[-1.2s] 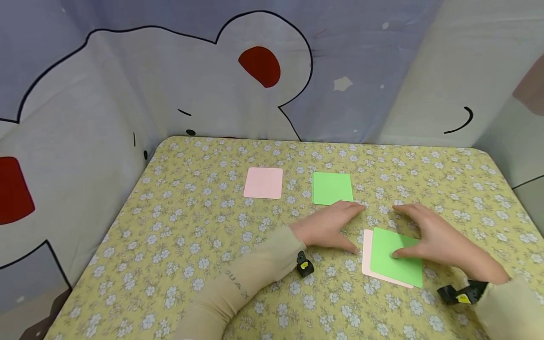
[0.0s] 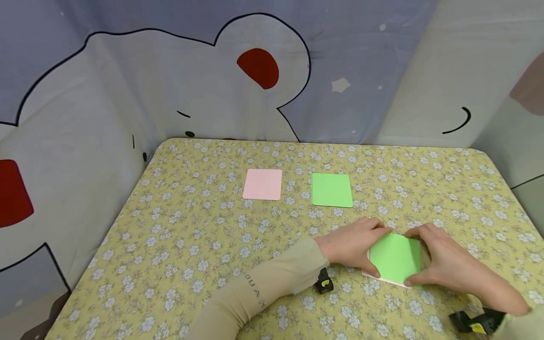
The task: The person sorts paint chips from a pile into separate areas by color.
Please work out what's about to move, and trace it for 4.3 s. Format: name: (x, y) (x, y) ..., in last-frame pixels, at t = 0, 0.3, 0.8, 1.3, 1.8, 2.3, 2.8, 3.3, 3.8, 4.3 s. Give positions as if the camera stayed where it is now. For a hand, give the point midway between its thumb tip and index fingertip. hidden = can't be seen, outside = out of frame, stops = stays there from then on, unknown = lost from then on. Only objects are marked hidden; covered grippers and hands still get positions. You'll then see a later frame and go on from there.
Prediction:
green square paint chip: (395, 258) (397, 257) (396, 253) (390, 246) (376, 231) (356, 215) (340, 195) (332, 188) stops
left hand: (382, 251) (381, 250) (379, 248) (373, 242) (361, 227) (342, 212) (327, 194) (321, 187) stops
right hand: (396, 258) (393, 257) (394, 253) (389, 246) (376, 231) (357, 215) (342, 196) (335, 189) (334, 188) (342, 188)

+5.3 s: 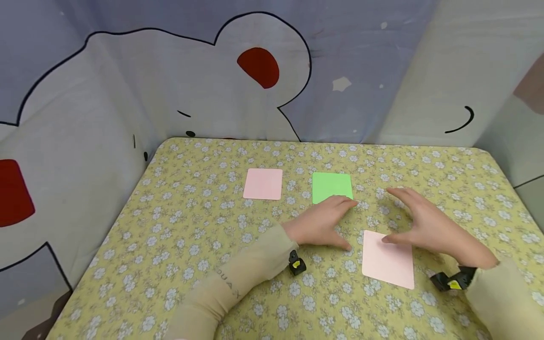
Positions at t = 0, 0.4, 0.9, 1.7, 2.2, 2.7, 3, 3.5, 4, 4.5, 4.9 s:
pink square paint chip: (388, 259) (388, 259) (387, 260) (390, 260) (388, 257) (384, 250) (374, 240) (347, 223) (329, 211) (307, 210) (286, 205)
left hand: (351, 222) (368, 245) (375, 251) (376, 252) (375, 252) (371, 246) (362, 234) (338, 218) (320, 207) (299, 206) (279, 202)
right hand: (378, 213) (387, 233) (388, 250) (388, 255) (387, 254) (384, 250) (375, 240) (358, 224) (341, 212) (319, 211) (298, 205)

